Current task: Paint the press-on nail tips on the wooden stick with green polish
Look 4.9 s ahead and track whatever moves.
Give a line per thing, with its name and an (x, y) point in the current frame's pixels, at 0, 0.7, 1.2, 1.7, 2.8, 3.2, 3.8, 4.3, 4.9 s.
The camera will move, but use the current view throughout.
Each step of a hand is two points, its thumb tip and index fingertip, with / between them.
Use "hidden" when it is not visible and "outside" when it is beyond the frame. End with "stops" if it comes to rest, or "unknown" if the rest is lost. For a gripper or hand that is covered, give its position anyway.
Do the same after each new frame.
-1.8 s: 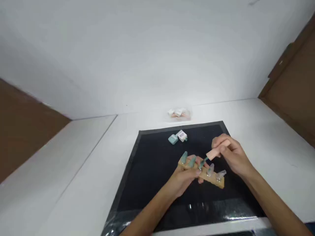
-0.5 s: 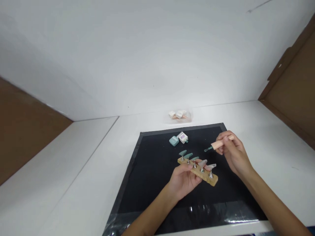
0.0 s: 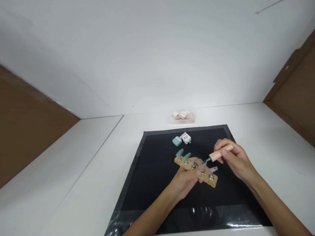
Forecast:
wooden stick with press-on nail tips: (195, 171) (194, 172) (193, 172) (193, 172) (200, 177) (201, 178) (200, 176) (192, 169) (194, 169)
polish brush with peach handle: (219, 153) (218, 157) (216, 157) (216, 157) (202, 146) (199, 145) (200, 145) (220, 147) (221, 156)
left hand: (203, 172)/(202, 168) (204, 172)/(200, 171) (205, 173)/(200, 172) (205, 172)/(199, 171) (215, 183)/(208, 179) (214, 184)/(207, 179) (213, 182)/(207, 178) (205, 170)/(199, 168) (207, 173)/(201, 170)
right hand: (221, 150)/(215, 151) (220, 155)/(214, 154) (217, 155)/(212, 154) (217, 156)/(214, 157) (203, 147)/(198, 144) (201, 147)/(195, 143) (202, 145)/(196, 144) (219, 146)/(216, 146) (221, 156)/(216, 161)

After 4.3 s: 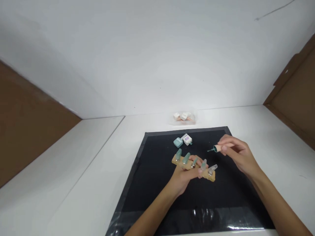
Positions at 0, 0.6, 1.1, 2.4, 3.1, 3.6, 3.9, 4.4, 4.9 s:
wooden stick with press-on nail tips: (193, 168) (195, 168) (197, 168) (200, 170) (201, 171) (199, 170) stops
polish brush with peach handle: (221, 147) (222, 156) (222, 158) (220, 160) (221, 165) (221, 155) (221, 157) (222, 161) (222, 155)
left hand: (206, 169)/(201, 168) (209, 172)/(203, 170) (208, 171)/(203, 170) (213, 175)/(207, 173) (213, 177)/(208, 175) (212, 176)/(207, 174) stops
right hand: (220, 146)/(217, 146) (222, 156)/(217, 161) (222, 159)/(220, 165) (222, 159)/(219, 167) (221, 162)/(221, 171) (223, 155)/(219, 162) (222, 157)/(220, 164) (222, 159)/(220, 167) (223, 156)/(219, 163)

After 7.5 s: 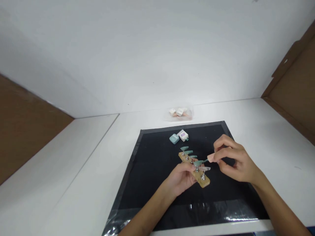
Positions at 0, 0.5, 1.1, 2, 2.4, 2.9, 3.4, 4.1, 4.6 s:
polish brush with peach handle: (214, 157) (215, 159) (217, 154) (216, 158) (216, 160) (220, 158) (220, 160) (223, 158) (219, 165)
left hand: (196, 169)/(196, 162) (196, 170)/(197, 162) (197, 172)/(198, 164) (199, 170)/(198, 167) (200, 171)/(197, 168) (198, 172)/(197, 167) (201, 174)/(199, 172) (206, 177)/(200, 175) (209, 178)/(202, 174)
right hand: (218, 157)/(211, 165) (218, 157)/(214, 166) (219, 153)/(214, 160) (211, 154)/(214, 161) (211, 155)/(216, 162) (215, 152)/(220, 160) (215, 152)/(221, 163) (217, 149)/(224, 161) (214, 155)/(221, 167)

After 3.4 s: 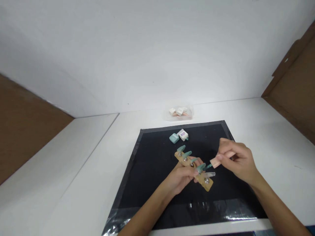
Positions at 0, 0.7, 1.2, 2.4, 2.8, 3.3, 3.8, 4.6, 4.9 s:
polish brush with peach handle: (220, 159) (223, 158) (219, 165) (221, 158) (220, 157) (222, 160) (222, 166) (219, 164) (220, 162)
left hand: (201, 173)/(198, 172) (206, 177)/(200, 174) (208, 177)/(201, 174) (203, 176)/(205, 177) (202, 175)/(205, 176) (202, 174)/(204, 175) (206, 177)/(203, 176) (204, 178)/(199, 177) (202, 179)/(197, 179)

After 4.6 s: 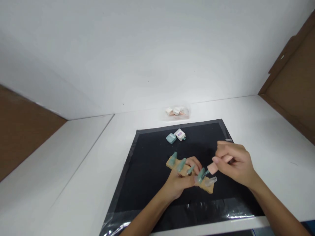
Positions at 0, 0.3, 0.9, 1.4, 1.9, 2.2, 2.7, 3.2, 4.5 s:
wooden stick with press-on nail tips: (190, 175) (191, 177) (191, 178) (190, 177) (192, 175) (191, 177) (197, 175) (196, 175) (198, 173)
polish brush with peach handle: (218, 165) (219, 162) (219, 159) (218, 163) (213, 164) (216, 160) (217, 166) (219, 166) (211, 139)
left hand: (202, 180)/(197, 179) (200, 181)/(195, 181) (195, 181)/(191, 179) (195, 180)/(191, 176) (196, 177)/(193, 174) (196, 178)/(194, 176) (204, 177)/(200, 176) (203, 178)/(201, 177) (206, 180)/(208, 163)
right hand: (212, 155)/(222, 167) (212, 153)/(220, 164) (215, 149)/(222, 162) (213, 152)/(219, 164) (209, 157)/(216, 167) (212, 153)/(218, 164) (211, 157)/(219, 168) (212, 155)/(219, 167) (209, 135)/(211, 140)

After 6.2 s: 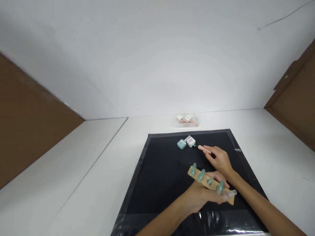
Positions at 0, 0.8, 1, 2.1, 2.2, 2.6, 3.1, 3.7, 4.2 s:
wooden stick with press-on nail tips: (211, 184) (210, 185) (210, 185) (211, 186) (211, 186) (210, 184) (210, 185) (207, 180) (201, 174)
polish brush with peach handle: (204, 149) (203, 152) (204, 152) (202, 150) (203, 149) (204, 149) (203, 150) (215, 149) (230, 163)
left hand: (233, 203)/(225, 191) (231, 202)/(225, 191) (232, 203)/(225, 192) (233, 206)/(226, 194) (233, 205)/(226, 193) (233, 203)/(228, 190) (232, 204)/(227, 188) (228, 196)/(223, 185) (222, 183)/(216, 177)
right hand: (205, 151)/(202, 148) (207, 153)/(201, 150) (207, 153)/(201, 150) (204, 150)/(199, 147) (205, 150)/(200, 147) (206, 150)/(201, 147) (206, 150)/(200, 148) (218, 147)/(213, 146) (232, 164)/(233, 169)

